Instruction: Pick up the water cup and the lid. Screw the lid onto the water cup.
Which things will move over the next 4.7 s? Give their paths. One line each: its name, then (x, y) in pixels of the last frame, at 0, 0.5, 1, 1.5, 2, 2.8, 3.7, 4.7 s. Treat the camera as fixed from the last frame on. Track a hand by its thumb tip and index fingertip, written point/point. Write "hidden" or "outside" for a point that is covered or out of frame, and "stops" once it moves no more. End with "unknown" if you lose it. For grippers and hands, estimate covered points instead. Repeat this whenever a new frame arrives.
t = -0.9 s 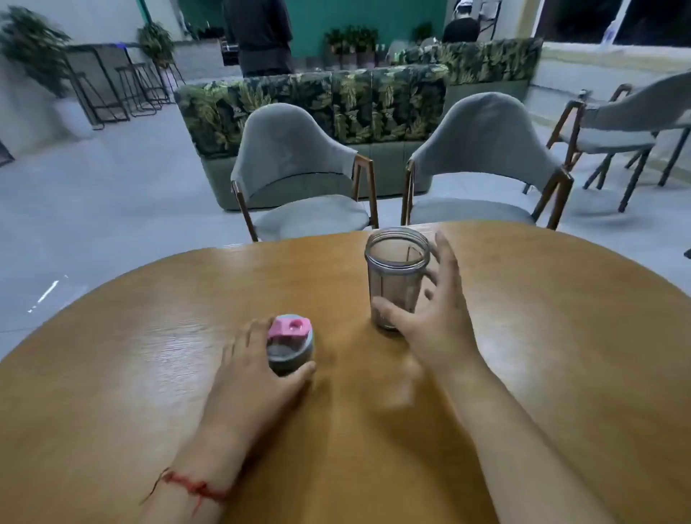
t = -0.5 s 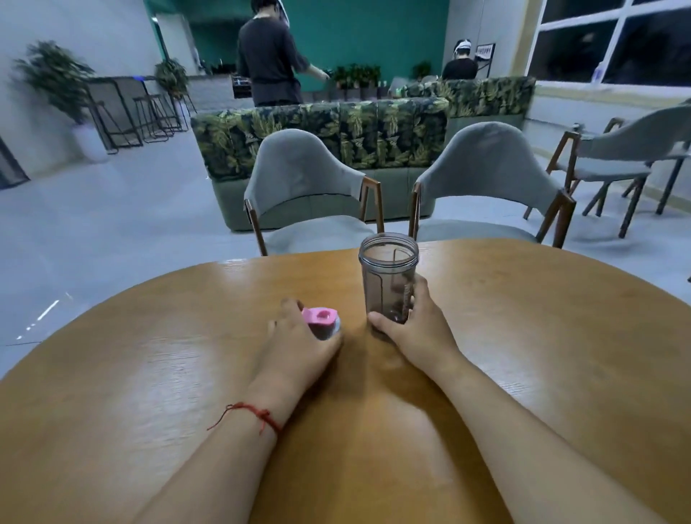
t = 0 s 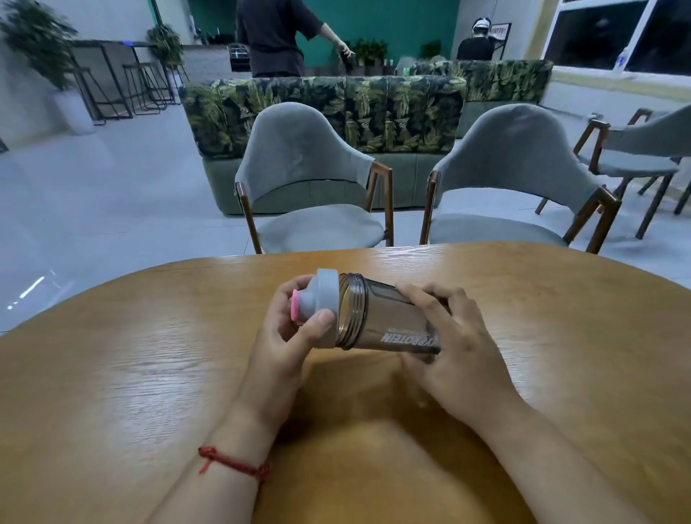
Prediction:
translucent gray shaker cup: (391, 318) (391, 326) (402, 347) (411, 346) (406, 337) (392, 328) (391, 329) (391, 341)
gray lid with pink cap: (318, 306) (322, 324) (323, 337) (328, 334) (323, 331) (303, 321) (304, 322) (313, 320)
left hand: (328, 315)/(318, 288) (338, 326)/(328, 299) (343, 362)/(329, 302) (352, 373)/(337, 299) (346, 360)/(332, 305) (323, 313)/(318, 299) (317, 312)/(325, 301) (338, 323)/(314, 283)
right hand: (405, 355)/(404, 286) (414, 357)/(397, 290) (411, 386)/(408, 312) (420, 345)/(421, 311) (444, 304)/(427, 319) (434, 309)/(424, 314) (436, 307)/(427, 313) (428, 306)/(403, 339)

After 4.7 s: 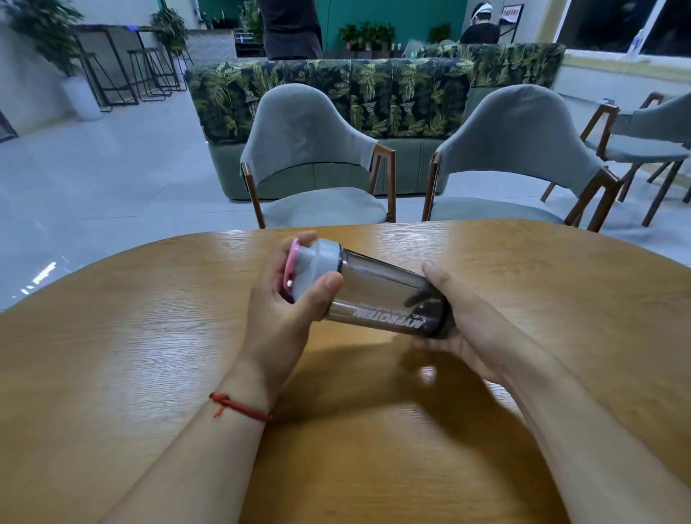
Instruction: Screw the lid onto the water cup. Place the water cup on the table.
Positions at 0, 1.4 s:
translucent gray shaker cup: (387, 295) (142, 253)
gray lid with pink cap: (314, 272) (121, 198)
left hand: (337, 272)/(316, 241) (160, 256)/(126, 231)
right hand: (422, 264)/(399, 297) (159, 281)/(163, 232)

